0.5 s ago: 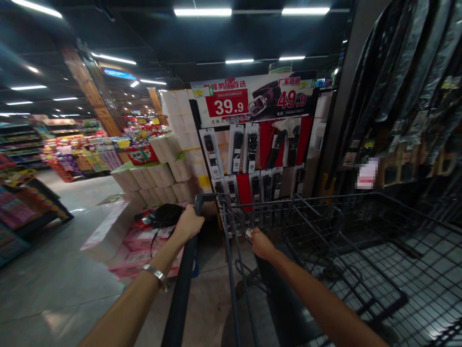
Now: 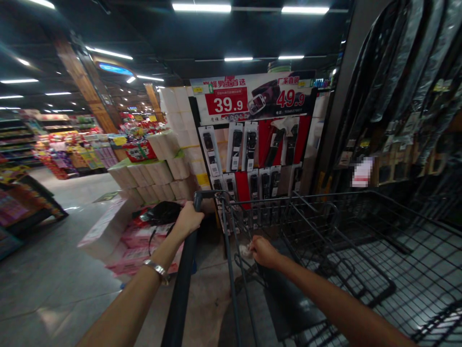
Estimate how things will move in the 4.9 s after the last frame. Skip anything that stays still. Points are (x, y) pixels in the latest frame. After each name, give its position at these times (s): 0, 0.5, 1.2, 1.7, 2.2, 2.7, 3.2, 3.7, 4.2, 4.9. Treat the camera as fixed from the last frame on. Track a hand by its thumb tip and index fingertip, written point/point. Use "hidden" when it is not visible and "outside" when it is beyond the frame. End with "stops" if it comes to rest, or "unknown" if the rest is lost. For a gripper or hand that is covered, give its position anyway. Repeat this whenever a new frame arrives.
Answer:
small crumpled white wipe: (245, 251) (253, 252) (263, 281) (260, 275) (268, 268) (262, 267) (253, 273) (266, 286) (266, 291) (256, 273)
left hand: (203, 219)/(204, 211) (200, 216)/(200, 207) (238, 237)/(226, 222) (226, 236)/(229, 224) (231, 232)/(234, 230) unknown
right hand: (256, 254)/(250, 256) (262, 250)/(257, 244) (275, 291)/(270, 289) (266, 282)/(262, 285) (273, 270)/(267, 273) (257, 275)/(257, 276) (254, 276)/(244, 275) (271, 286)/(263, 285) (268, 293)/(266, 291) (252, 283)/(246, 272)

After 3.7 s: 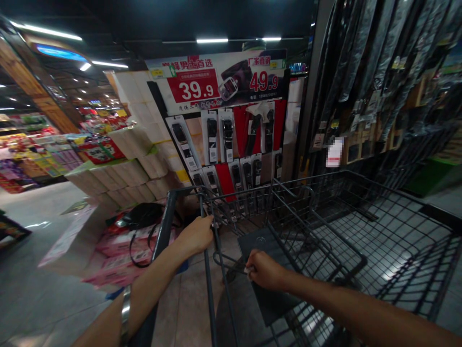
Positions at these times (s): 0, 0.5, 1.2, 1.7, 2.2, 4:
small crumpled white wipe: (249, 273) (248, 278) (232, 265) (236, 270) (250, 275) hidden
left hand: (206, 229)/(216, 226) (206, 229)/(214, 225) (207, 228)/(215, 225) (206, 230)/(215, 227) (207, 229)/(216, 228) (217, 234)/(216, 233)
right hand: (253, 272)/(246, 273) (250, 280)/(247, 278) (229, 275)/(222, 266) (236, 278)/(228, 275) (252, 278)/(246, 278) outside

